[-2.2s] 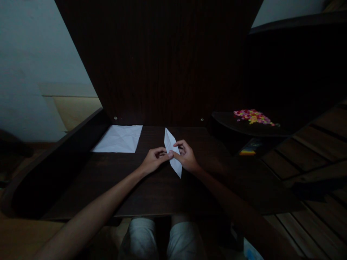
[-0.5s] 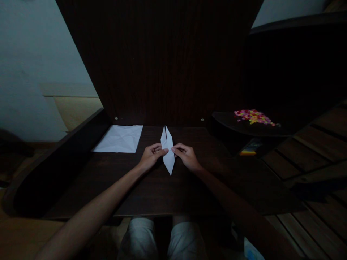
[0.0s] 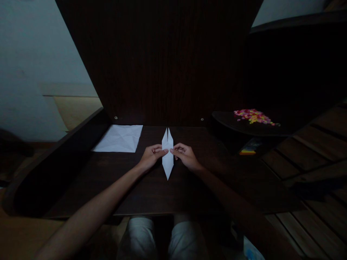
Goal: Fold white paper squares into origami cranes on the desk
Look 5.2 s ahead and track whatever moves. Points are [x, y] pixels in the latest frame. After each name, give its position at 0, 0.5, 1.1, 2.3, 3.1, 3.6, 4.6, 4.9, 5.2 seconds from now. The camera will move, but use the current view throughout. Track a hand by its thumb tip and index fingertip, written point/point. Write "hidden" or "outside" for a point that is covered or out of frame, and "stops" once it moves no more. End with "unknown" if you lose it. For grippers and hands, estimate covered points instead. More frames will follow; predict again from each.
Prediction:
partly folded white paper crane: [168, 153] [169, 157] [169, 169] [163, 150] [169, 154] stops
left hand: [169, 151]/[168, 150] [170, 154]/[170, 152] [174, 169]/[176, 162] [164, 144]/[162, 147] [170, 154]/[168, 151] [167, 149]/[163, 145] [165, 153]/[166, 146] stops
right hand: [170, 151]/[173, 152] [171, 150]/[173, 151] [174, 146]/[177, 153] [167, 156]/[171, 161] [171, 150]/[173, 154] [171, 150]/[173, 147] [176, 152]/[173, 147] stops

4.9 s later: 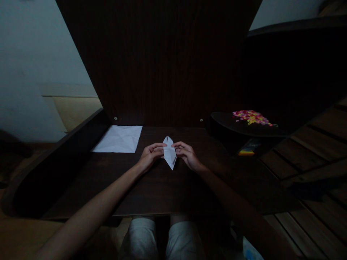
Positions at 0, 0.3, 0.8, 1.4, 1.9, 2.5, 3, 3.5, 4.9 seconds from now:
partly folded white paper crane: [170, 152] [170, 153] [170, 153] [168, 154] [168, 155] [169, 160] [169, 162] [169, 156] [167, 159]
left hand: [166, 152]/[166, 146] [167, 153]/[166, 147] [169, 154]/[166, 148] [169, 152]/[165, 149] [168, 151]/[165, 144] [169, 150]/[165, 156] [169, 151]/[165, 157] [169, 149]/[166, 155] [167, 149]/[164, 153]
right hand: [177, 153]/[173, 148] [176, 152]/[173, 148] [175, 153]/[173, 149] [170, 151]/[172, 151] [171, 150]/[175, 144] [171, 150]/[172, 154] [172, 148]/[173, 153] [170, 150]/[173, 156] [170, 150]/[171, 155]

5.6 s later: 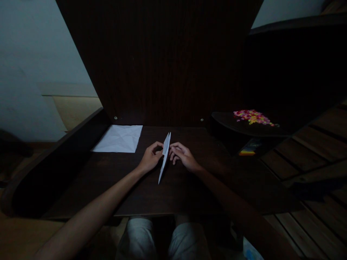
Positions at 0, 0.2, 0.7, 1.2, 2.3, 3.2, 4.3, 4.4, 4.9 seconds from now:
partly folded white paper crane: [165, 157] [168, 155] [168, 156] [166, 154] [169, 152] [167, 143] [169, 152] stops

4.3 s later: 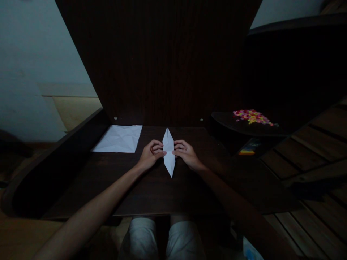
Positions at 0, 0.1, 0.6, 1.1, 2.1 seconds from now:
right hand: [171, 153]/[174, 145] [171, 153]/[173, 147] [172, 150]/[174, 146] [171, 150]/[172, 148] [170, 152]/[169, 151]

